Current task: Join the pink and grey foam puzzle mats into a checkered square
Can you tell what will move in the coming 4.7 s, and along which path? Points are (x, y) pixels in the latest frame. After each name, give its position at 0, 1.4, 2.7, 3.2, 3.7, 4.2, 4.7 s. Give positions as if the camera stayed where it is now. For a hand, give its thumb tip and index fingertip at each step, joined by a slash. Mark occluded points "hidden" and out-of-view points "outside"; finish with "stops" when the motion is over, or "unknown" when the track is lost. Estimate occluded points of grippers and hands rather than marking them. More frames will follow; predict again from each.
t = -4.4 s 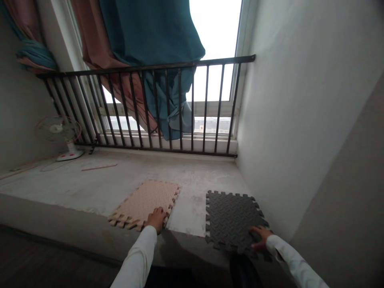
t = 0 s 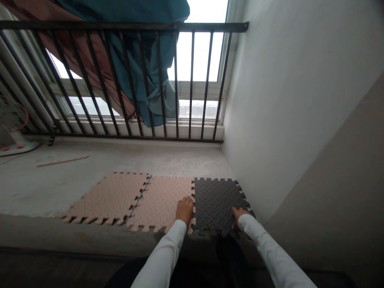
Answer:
pink foam puzzle mat: (110, 197) (110, 197) (110, 197) (110, 197) (111, 197) (128, 188) (180, 196)
left hand: (190, 204)/(192, 202) (198, 198)/(196, 193) (193, 220)/(192, 198) (128, 212)/(124, 211) (125, 216)/(121, 218) (144, 195)/(141, 197) (183, 229)/(183, 208)

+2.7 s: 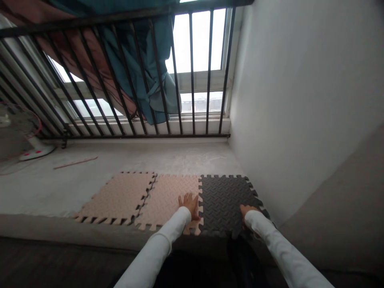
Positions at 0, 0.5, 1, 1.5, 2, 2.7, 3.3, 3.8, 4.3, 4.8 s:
pink foam puzzle mat: (118, 196) (118, 196) (117, 198) (131, 189) (185, 196) (186, 190) (209, 176) (217, 166) stops
left hand: (200, 220)/(198, 196) (134, 212)/(131, 211) (132, 216)/(129, 218) (147, 195)/(145, 198) (190, 230)/(189, 208) (173, 218)/(170, 204) unknown

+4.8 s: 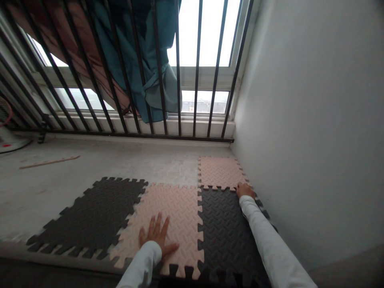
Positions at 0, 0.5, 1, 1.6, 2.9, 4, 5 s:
grey foam puzzle mat: (94, 215) (94, 215) (94, 215) (94, 215) (94, 215) (100, 211) (152, 177)
left hand: (174, 243)/(167, 218) (174, 242)/(167, 217) (175, 242)/(167, 218) (174, 242)/(167, 218) (175, 243)/(167, 217) (105, 248)/(99, 246) (176, 179)/(172, 183)
right hand: (238, 186)/(238, 186) (238, 193)/(238, 188) (235, 193)/(240, 189) (231, 194)/(231, 188) (203, 193)/(210, 183) (200, 196)/(202, 187) (230, 202)/(233, 195)

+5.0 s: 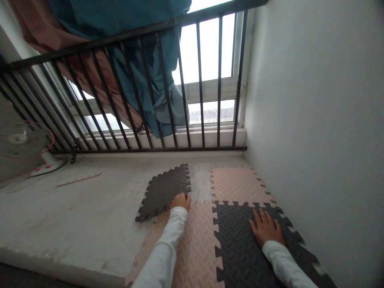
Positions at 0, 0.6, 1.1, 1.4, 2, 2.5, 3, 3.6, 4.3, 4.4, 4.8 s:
grey foam puzzle mat: (165, 192) (189, 184) stops
left hand: (189, 195)/(185, 198) (211, 198)/(207, 199) (210, 200)/(206, 202) (210, 198)/(206, 200) (209, 199)/(206, 201) (208, 197)/(206, 199) (214, 199)/(207, 201) (211, 202)/(215, 197) (211, 201)/(216, 195) stops

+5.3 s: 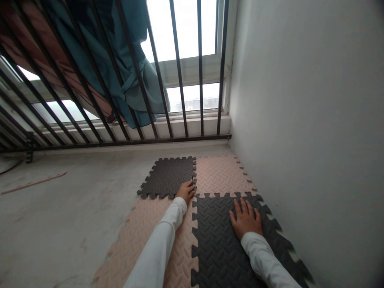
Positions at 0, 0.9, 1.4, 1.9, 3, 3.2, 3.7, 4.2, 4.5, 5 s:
left hand: (193, 192)/(195, 186) (195, 190)/(198, 186) (198, 190)/(199, 183) (192, 193)/(188, 183) (167, 203)/(167, 194) (167, 205)/(165, 194) (166, 204)/(160, 194) (159, 200)/(149, 195) (160, 201)/(151, 194) (160, 200)/(155, 193)

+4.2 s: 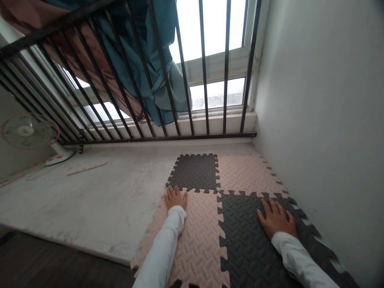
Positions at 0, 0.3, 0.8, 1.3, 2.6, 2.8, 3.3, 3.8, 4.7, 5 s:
left hand: (185, 193)/(175, 187) (186, 193)/(177, 186) (186, 193)/(180, 185) (189, 194)/(187, 186) (190, 195)/(192, 190) (190, 195)/(191, 188) (186, 193)/(179, 186) stops

